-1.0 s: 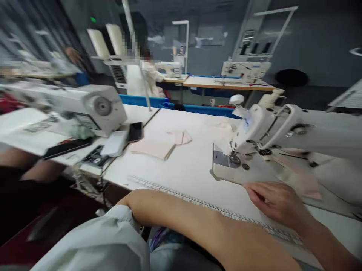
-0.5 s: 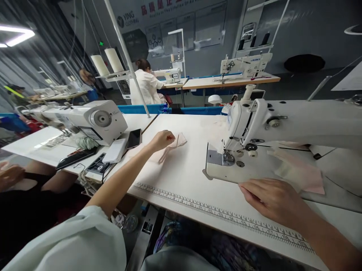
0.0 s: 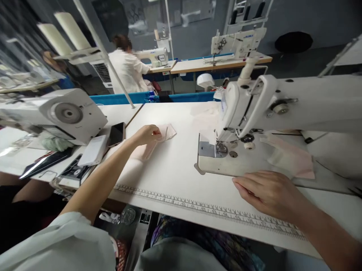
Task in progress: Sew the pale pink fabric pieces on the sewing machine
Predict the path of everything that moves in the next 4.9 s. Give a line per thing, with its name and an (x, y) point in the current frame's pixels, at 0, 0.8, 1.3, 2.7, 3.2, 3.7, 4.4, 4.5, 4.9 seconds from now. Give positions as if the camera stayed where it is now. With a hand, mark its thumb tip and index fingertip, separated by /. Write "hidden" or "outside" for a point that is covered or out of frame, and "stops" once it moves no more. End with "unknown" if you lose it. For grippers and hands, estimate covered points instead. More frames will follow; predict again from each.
small pale pink fabric piece: (165, 133) (206, 189) (224, 177) hidden hidden (211, 178) stops
long pale pink fabric piece: (143, 152) (143, 152) (143, 152) (143, 152) (143, 152) (143, 152) (139, 154) (141, 156) (154, 180)
left hand: (163, 136)/(159, 137) (212, 171)/(203, 171) (223, 180)/(222, 180) unknown

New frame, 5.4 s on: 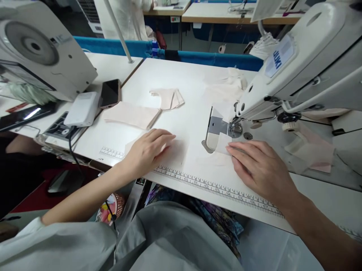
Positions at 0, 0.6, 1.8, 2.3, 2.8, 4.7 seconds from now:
long pale pink fabric piece: (161, 153) (161, 154) (216, 151) (215, 151) (215, 151) (205, 142)
left hand: (174, 146)/(179, 137) (179, 139)/(174, 136) (222, 135)/(221, 137) (223, 136)/(219, 138) (224, 136)/(219, 137) (190, 142)/(196, 135)
right hand: (236, 161)/(228, 150) (237, 163)/(226, 155) (243, 163)/(228, 159) (239, 161)/(226, 159) (240, 160)/(227, 163) unknown

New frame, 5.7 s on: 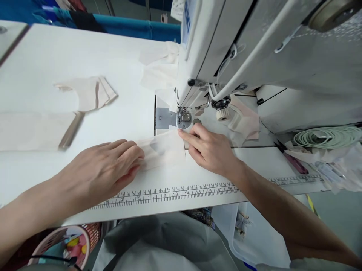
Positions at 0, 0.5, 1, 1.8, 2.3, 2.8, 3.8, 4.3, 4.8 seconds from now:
long pale pink fabric piece: (156, 153) (155, 152) (156, 152) (156, 153) (157, 151) (161, 152) (159, 159) (142, 206) (142, 206)
sheer pale fabric piece: hidden hidden hidden hidden hidden hidden outside (200, 245) (132, 265)
left hand: (136, 161)/(138, 164) (137, 161)/(137, 164) (142, 162)/(138, 165) (150, 176)/(154, 175) (148, 169)/(160, 160) (142, 170)/(156, 159) (143, 172)/(159, 166) (151, 204)/(172, 176) (152, 245)/(151, 216)
right hand: (192, 140)/(178, 131) (192, 142)/(179, 131) (192, 141)/(179, 132) (192, 141)/(178, 132) (195, 144)/(181, 136) (235, 132)/(224, 125) outside (193, 210)/(182, 214) (140, 227)/(129, 204)

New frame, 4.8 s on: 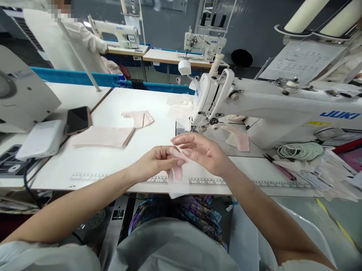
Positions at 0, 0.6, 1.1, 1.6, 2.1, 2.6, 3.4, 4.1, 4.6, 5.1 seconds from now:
long pale pink fabric piece: (178, 164) (178, 164) (172, 151) (176, 151) (177, 149) (176, 150) (176, 149) (176, 142) stops
sheer pale fabric piece: (178, 176) (182, 155) (184, 152) (187, 150) (187, 150) (186, 152) (189, 151) (189, 143) stops
left hand: (188, 162)/(183, 168) (183, 144)/(179, 145) (188, 139)/(187, 141) (188, 139)/(187, 141) (189, 139)/(187, 141) (188, 139)/(187, 141) (193, 156)/(192, 146) (191, 148)/(191, 140) stops
right hand: (186, 152)/(180, 149) (185, 168)/(177, 167) (195, 156)/(189, 161) (196, 156)/(191, 161) (200, 152)/(195, 157) (198, 152)/(195, 146) (197, 152)/(193, 145) (196, 145)/(192, 139) stops

